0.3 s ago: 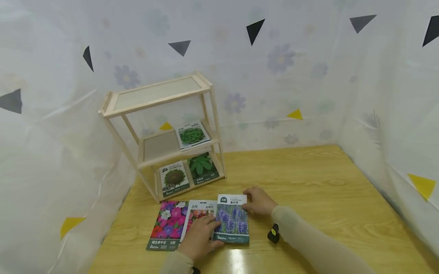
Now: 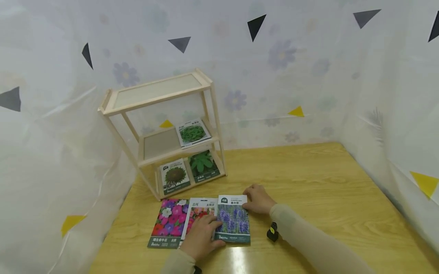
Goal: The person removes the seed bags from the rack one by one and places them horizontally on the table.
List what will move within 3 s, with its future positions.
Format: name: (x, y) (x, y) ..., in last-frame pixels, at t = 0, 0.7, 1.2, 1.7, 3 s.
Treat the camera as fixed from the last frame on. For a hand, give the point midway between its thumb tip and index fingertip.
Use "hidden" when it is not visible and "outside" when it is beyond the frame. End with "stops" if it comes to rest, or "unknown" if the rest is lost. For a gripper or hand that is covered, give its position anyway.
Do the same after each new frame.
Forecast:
left hand: (226, 233) (227, 238) (227, 238) (227, 236) (192, 147)
right hand: (244, 201) (244, 203) (243, 203) (243, 203) (210, 152)

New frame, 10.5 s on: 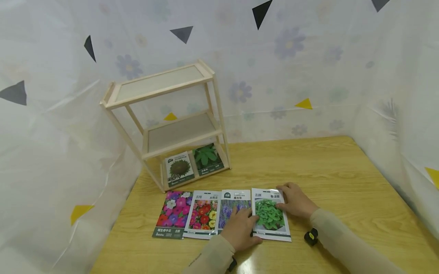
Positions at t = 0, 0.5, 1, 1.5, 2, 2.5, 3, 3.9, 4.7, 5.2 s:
white mint seed packet: (270, 214) (270, 213) (269, 213) (268, 213) (262, 205) stops
left hand: (263, 229) (263, 228) (263, 228) (261, 224) (220, 194) (188, 173) (181, 164) (175, 170) (176, 172) (176, 169)
right hand: (278, 196) (277, 195) (276, 194) (278, 190) (266, 181) (227, 180) (199, 174) (189, 179) (188, 185) (193, 172)

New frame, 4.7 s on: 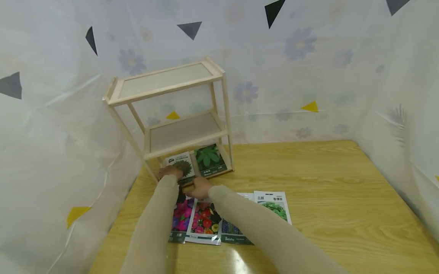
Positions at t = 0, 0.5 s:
right hand: (190, 187) (195, 173)

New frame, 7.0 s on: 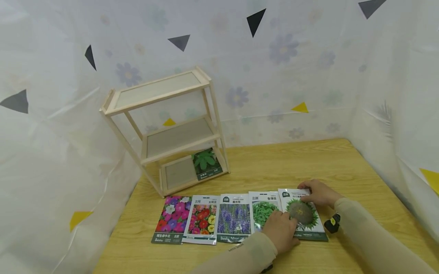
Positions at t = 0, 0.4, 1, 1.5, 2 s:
left hand: (300, 235) (300, 234) (291, 221) (237, 183) (208, 168)
right hand: (301, 195) (300, 194) (299, 178) (258, 174) (227, 174)

